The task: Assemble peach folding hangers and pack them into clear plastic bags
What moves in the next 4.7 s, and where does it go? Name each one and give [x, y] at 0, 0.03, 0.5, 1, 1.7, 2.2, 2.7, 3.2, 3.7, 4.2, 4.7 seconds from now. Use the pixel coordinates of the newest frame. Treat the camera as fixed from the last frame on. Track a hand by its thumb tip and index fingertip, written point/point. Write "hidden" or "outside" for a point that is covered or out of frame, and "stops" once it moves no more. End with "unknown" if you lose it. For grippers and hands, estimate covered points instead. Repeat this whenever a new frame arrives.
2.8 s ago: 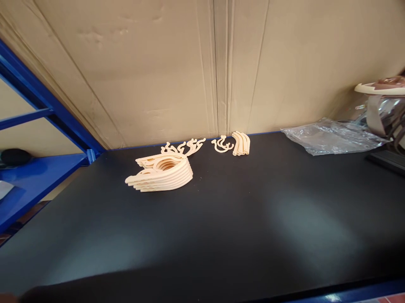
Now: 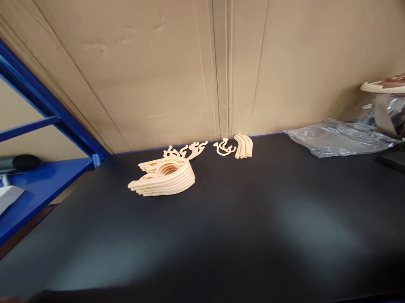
peach S-shaped hanger piece: [175, 152] [175, 152] [175, 152] [175, 152] [175, 152] [175, 152] [175, 152] [173, 153] [162, 150] [167, 147] [160, 134]

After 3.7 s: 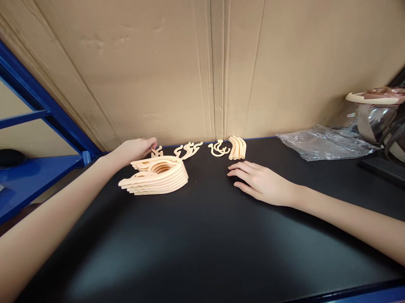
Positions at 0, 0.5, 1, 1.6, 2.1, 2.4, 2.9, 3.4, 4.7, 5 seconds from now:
peach S-shaped hanger piece: [156, 150] [162, 147] [155, 133] [153, 133] [148, 138] [143, 130] [233, 142] [226, 166] [221, 172] [225, 177]
peach S-shaped hanger piece: [161, 153] [161, 153] [161, 153] [152, 151] [145, 152] [141, 144] [239, 191] [226, 186] [226, 182] [226, 187]
left hand: [157, 148]/[153, 151] [153, 145]/[152, 146] [160, 148]/[153, 150] [157, 150]/[151, 150] [148, 154]/[142, 154] [145, 146]/[137, 149] [242, 198]/[215, 187] [224, 189]/[215, 188] [226, 180]/[225, 196] [225, 183]/[219, 199]
right hand: [237, 184]/[229, 178] [237, 184]/[230, 178] [236, 184]/[230, 178] [236, 184]/[230, 178] [237, 184]/[230, 178] [237, 184]/[229, 179] [237, 185]/[229, 179] [241, 173]/[237, 152] [236, 216]/[228, 203] [236, 182]/[232, 177]

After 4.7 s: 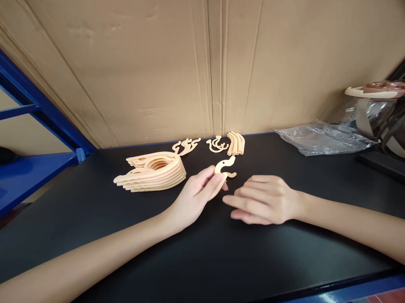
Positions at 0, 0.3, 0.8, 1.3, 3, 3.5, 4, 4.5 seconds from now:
peach S-shaped hanger piece: [219, 167] [223, 173] [222, 176] stops
peach curved hanger arm: [239, 142] [239, 142] [239, 142] [239, 142] [239, 142] [239, 141] [239, 143] [238, 163]
peach curved hanger arm: [242, 141] [242, 141] [242, 141] [242, 141] [242, 141] [242, 139] [242, 140] [239, 160]
left hand: [224, 175]/[223, 191] [223, 178]/[217, 195] [222, 188]/[217, 184] [220, 183]/[219, 183] unknown
right hand: [234, 211]/[226, 198] [234, 177]/[230, 172] [232, 178]/[236, 179] [232, 180]/[234, 180] [244, 145]/[242, 147] [232, 142]/[239, 138] [241, 147]/[243, 140] [243, 166]/[249, 162]

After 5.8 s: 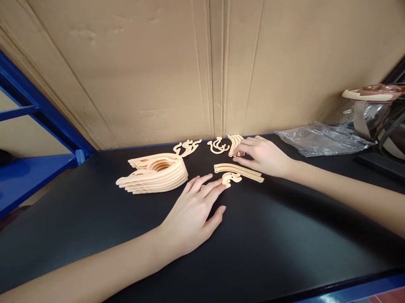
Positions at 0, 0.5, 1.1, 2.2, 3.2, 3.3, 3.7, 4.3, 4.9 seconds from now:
peach hanger hook: [215, 151] [210, 150] [215, 156] [216, 159] [240, 174] [239, 175] [237, 175] [244, 159] [244, 157]
left hand: [223, 205]/[228, 187] [220, 207]/[227, 188] [220, 205]/[228, 187] [221, 206]/[227, 186] [223, 198]/[228, 196] [224, 199]/[228, 197] [221, 196]/[227, 195] [225, 206]/[230, 186] [224, 205]/[231, 190]
right hand: [235, 157]/[236, 158] [215, 150]/[217, 154] [223, 153]/[221, 153] [213, 154]/[219, 155] [235, 161]/[240, 170] [235, 162]/[234, 164] [224, 200]/[218, 187] [233, 165]/[234, 167] [238, 170]/[229, 147]

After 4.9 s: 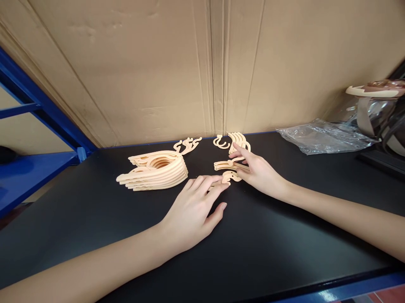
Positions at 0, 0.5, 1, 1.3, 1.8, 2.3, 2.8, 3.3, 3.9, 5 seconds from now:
peach curved hanger arm: [232, 167] [232, 167] [231, 167] [231, 188] [239, 196] [245, 242] [232, 254] [206, 236] [217, 202] [214, 192]
peach curved hanger arm: [232, 164] [232, 164] [231, 163] [233, 182] [230, 186] stops
peach hanger hook: [244, 155] [246, 155] [247, 152] [242, 164] [245, 157] [244, 156] [237, 159] [234, 157] stops
left hand: [223, 202]/[231, 187] [222, 202]/[228, 192] [227, 201]/[223, 174] [217, 182]/[220, 186] [225, 203]/[225, 199] [225, 202]/[222, 209] [236, 217]/[221, 217] [223, 213]/[223, 211] [219, 203]/[229, 193] [216, 195]/[223, 187]
right hand: [238, 168]/[229, 144] [237, 168]/[228, 148] [237, 170]/[228, 140] [233, 184]/[219, 152] [243, 161]/[227, 148] [240, 160]/[233, 158] [234, 168]/[232, 171] [234, 169]/[231, 173] [235, 167]/[234, 174] [240, 165]/[230, 172]

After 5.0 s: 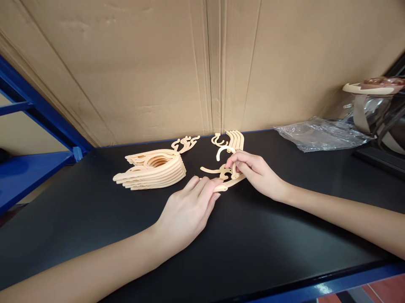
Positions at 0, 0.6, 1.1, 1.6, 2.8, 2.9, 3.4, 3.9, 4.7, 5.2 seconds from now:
peach curved hanger arm: [212, 190] [209, 187] [209, 188] [207, 190] [207, 195] [207, 196] [208, 196] [208, 197] stops
peach hanger hook: [232, 154] [232, 155] [233, 157] [228, 157] [228, 164] [228, 164] [231, 161] [231, 161] [231, 163] [231, 168]
left hand: [214, 193]/[221, 185] [216, 190]/[219, 185] [214, 189]/[213, 191] [213, 189]/[215, 186] [218, 195]/[222, 192] [219, 196]/[221, 193] [217, 196]/[219, 191] [215, 198]/[218, 186] [214, 197]/[220, 185] [212, 202]/[224, 192]
right hand: [238, 164]/[228, 170] [228, 167]/[225, 165] [236, 160]/[227, 163] [228, 168]/[225, 164] [229, 174]/[235, 171] [229, 175]/[239, 171] [230, 174]/[239, 160] [227, 172]/[222, 152] [226, 174]/[223, 156] [226, 177]/[222, 163]

